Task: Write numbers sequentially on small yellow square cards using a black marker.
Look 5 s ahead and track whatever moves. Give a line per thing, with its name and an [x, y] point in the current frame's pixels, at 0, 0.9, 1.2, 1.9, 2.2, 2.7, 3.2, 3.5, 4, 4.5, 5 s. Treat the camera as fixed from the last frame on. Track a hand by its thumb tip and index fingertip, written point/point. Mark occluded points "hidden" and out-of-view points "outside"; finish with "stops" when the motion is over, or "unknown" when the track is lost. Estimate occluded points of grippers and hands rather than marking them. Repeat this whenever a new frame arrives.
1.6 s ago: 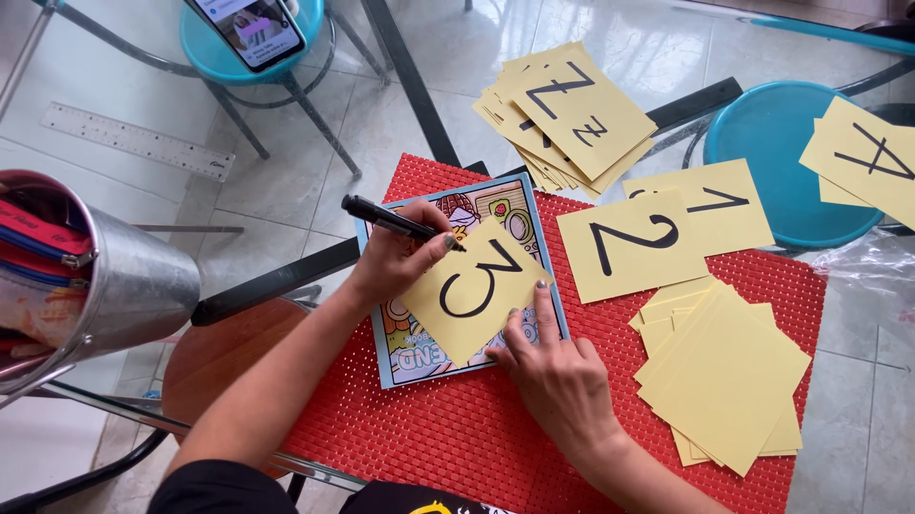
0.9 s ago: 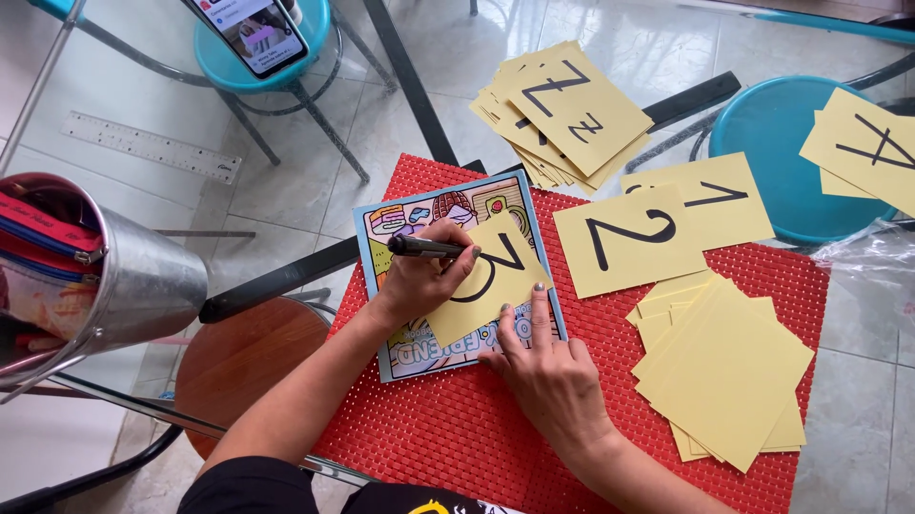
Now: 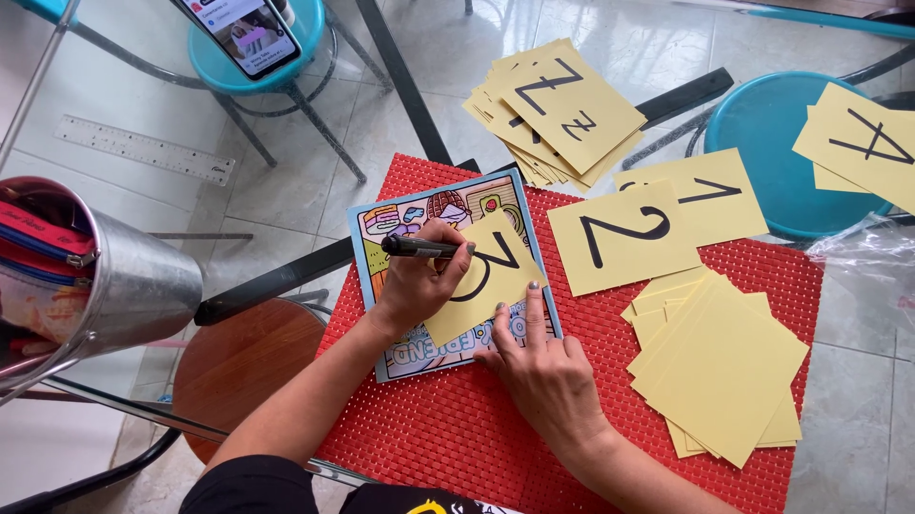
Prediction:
black marker: [423, 248] [365, 238] [376, 245] [401, 250] [403, 251] [408, 269] [515, 360] [478, 353] [417, 266] [366, 205] [386, 206]
yellow card numbered 3: [485, 277] [548, 227] [631, 215] stops
yellow card numbered 4: hidden hidden hidden hidden hidden [646, 394] [591, 388] [548, 351] [458, 272] [452, 266] [460, 262]
yellow card numbered 5: [721, 370] [721, 370] [721, 370] [691, 365] [687, 370] [673, 403] [619, 391] [641, 386] [673, 357] stops
left hand: [469, 249]/[463, 250] [416, 225]/[423, 230] [423, 233]/[429, 238] [450, 252]/[453, 252] [452, 252]/[454, 250] [464, 260]/[466, 231] [580, 366]/[570, 339] [536, 330]/[533, 313] [447, 238]/[442, 228] [409, 209]/[420, 181] [436, 219]/[435, 197]
right hand: [476, 348]/[508, 304] [607, 256]/[624, 256] [685, 253]/[733, 236] [682, 355]/[723, 311] [687, 349]/[739, 320] [716, 368]/[710, 335] [660, 402]/[669, 365] [705, 388]/[722, 345] [506, 359]/[516, 302] [462, 358]/[469, 301] [461, 353]/[463, 299]

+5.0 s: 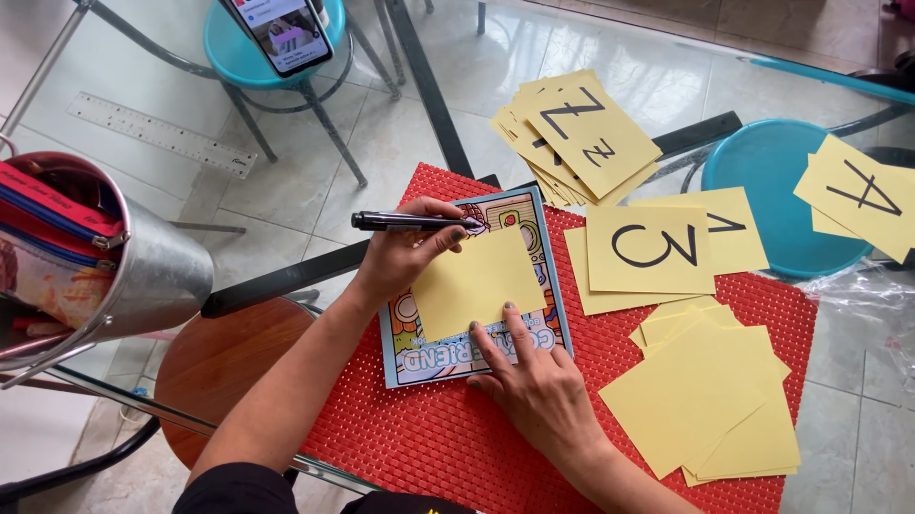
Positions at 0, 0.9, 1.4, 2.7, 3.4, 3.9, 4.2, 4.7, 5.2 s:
black marker: [412, 223] [473, 242] [488, 254] [465, 243] [460, 227] [461, 227] [445, 225] [440, 247] [453, 280]
left hand: [461, 239]/[462, 218] [508, 272]/[506, 263] [521, 285]/[517, 277] [501, 274]/[499, 265] [498, 255]/[494, 251] [496, 251]/[489, 248] [481, 248]/[476, 246] [483, 256]/[475, 255] [494, 293]/[486, 288]

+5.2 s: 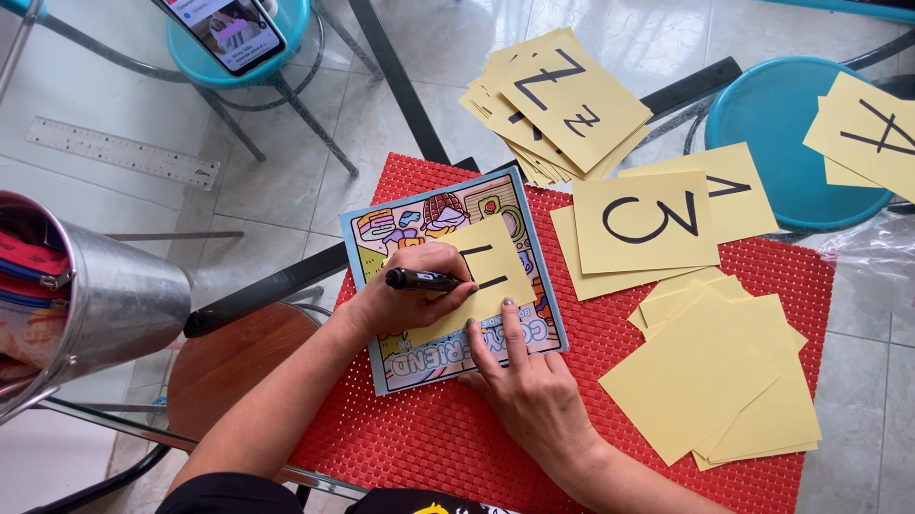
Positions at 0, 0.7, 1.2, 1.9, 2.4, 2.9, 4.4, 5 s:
black marker: [427, 281] [465, 250] [426, 264] [373, 258] [444, 221] [430, 224] [417, 272] [385, 249]
yellow card numbered 4: [467, 280] [468, 284] [465, 282] [457, 287] [462, 283] [460, 282] [468, 281] [530, 273]
left hand: [472, 290]/[463, 286] [505, 276]/[494, 268] [463, 285]/[455, 282] [422, 281]/[417, 278] [486, 245]/[480, 238] [470, 247]/[462, 245] [470, 278]/[463, 277] [431, 238]/[440, 240]
right hand: [471, 368]/[473, 320] [469, 368]/[476, 319] [468, 370]/[474, 319] [467, 370]/[474, 322] [467, 369]/[473, 321] [467, 368]/[473, 320] [470, 368]/[477, 318] [595, 275]/[614, 271]

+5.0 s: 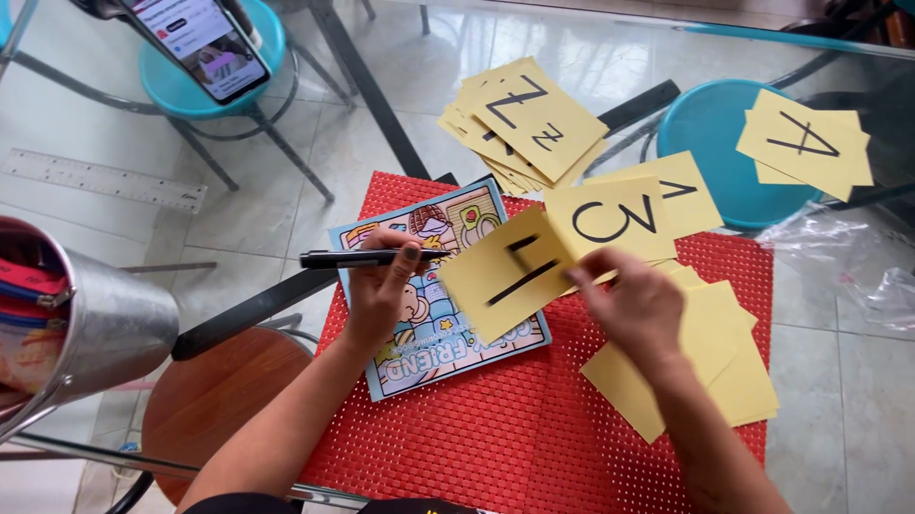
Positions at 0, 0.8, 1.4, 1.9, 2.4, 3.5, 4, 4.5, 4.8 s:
black marker: [372, 258] [395, 264] [405, 265] [314, 233] [364, 244] [450, 266] [432, 252] [440, 246] [411, 252]
yellow card numbered 4: [512, 273] [613, 226] stops
yellow card numbered 5: [665, 368] [650, 366] [649, 362] [515, 300] [453, 292] [462, 288] stops
left hand: [416, 246]/[424, 247] [442, 271]/[439, 267] [452, 267]/[456, 269] [341, 207]/[357, 214] [405, 232]/[409, 233] [491, 265]/[480, 266] [481, 259]/[474, 251] [478, 256]/[476, 250] [452, 261]/[446, 260]
right hand: [571, 275]/[587, 271] [649, 355]/[705, 307] [640, 359]/[691, 312] [565, 276]/[574, 232] [486, 264]/[500, 230] [458, 387]/[484, 320] stops

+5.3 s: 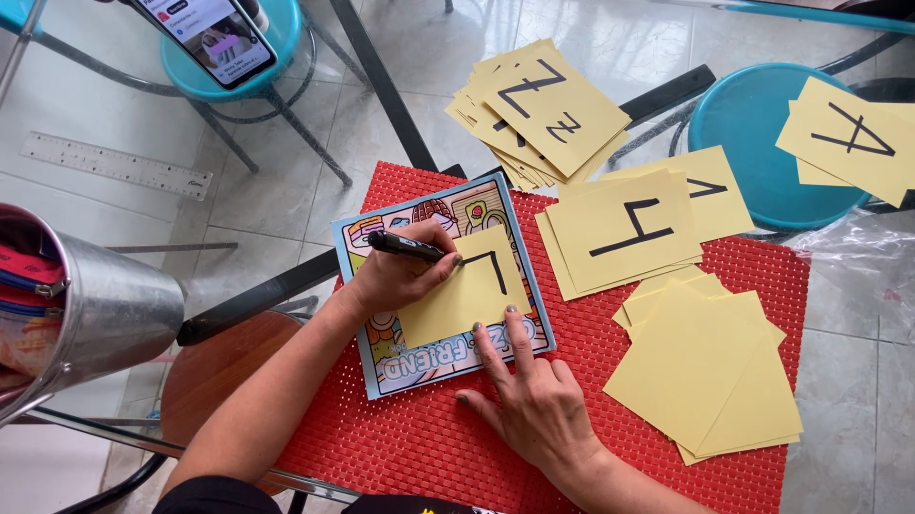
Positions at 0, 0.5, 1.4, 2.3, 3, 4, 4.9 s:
black marker: [412, 248] [410, 282] [394, 244] [374, 259] [384, 281] [430, 272] [408, 257]
left hand: [456, 263]/[452, 259] [449, 301]/[441, 296] [436, 264]/[433, 258] [417, 274]/[411, 274] [426, 296]/[418, 297] [474, 283]/[462, 280] [454, 259]/[447, 260]
right hand: [457, 388]/[483, 323] [457, 387]/[482, 324] [457, 387]/[480, 325] [459, 385]/[480, 323] [459, 386]/[479, 323] [460, 386]/[479, 324] [472, 373]/[499, 316]

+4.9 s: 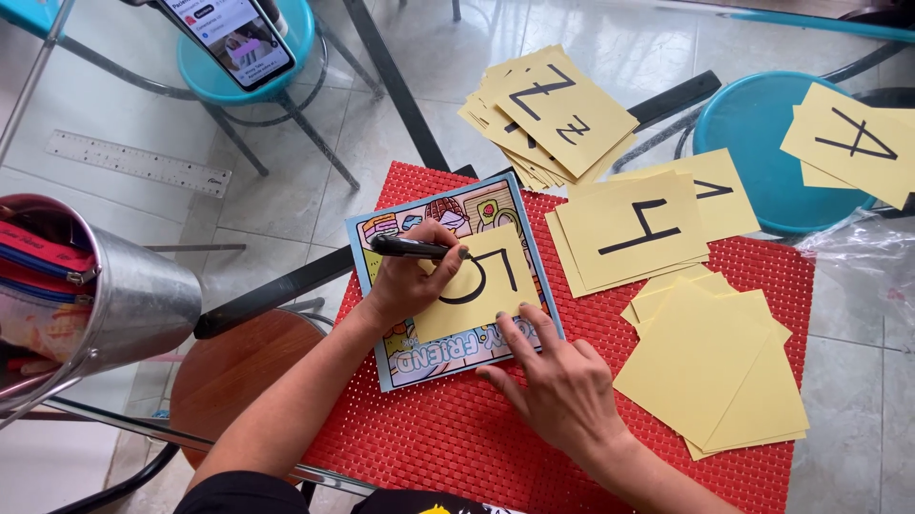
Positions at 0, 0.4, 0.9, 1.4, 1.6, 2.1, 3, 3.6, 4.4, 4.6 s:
black marker: [419, 250] [428, 250] [404, 235] [371, 232] [374, 229] [375, 230] [383, 222] [432, 232] [397, 235] [374, 247]
yellow card numbered 5: [475, 284] [473, 284] [477, 284] [618, 215] stops
yellow card with curved stroke: [692, 360] [692, 360] [692, 360] [692, 360] [683, 353] [675, 367] [461, 285] [437, 281] [446, 276] [447, 276]
left hand: [463, 253]/[456, 254] [467, 255]/[459, 255] [448, 234]/[450, 238] [411, 222]/[419, 230] [421, 226]/[419, 231] [422, 226]/[420, 231] [435, 222]/[433, 213] [471, 255]/[467, 248] [435, 251]/[429, 248] [414, 265]/[407, 261]
right hand: [480, 364]/[507, 309] [486, 357]/[508, 310] [536, 302]/[560, 294] [678, 243]/[709, 241] [656, 329]/[711, 266] [697, 328]/[714, 303] [496, 314]/[502, 289] [461, 345]/[475, 300] stops

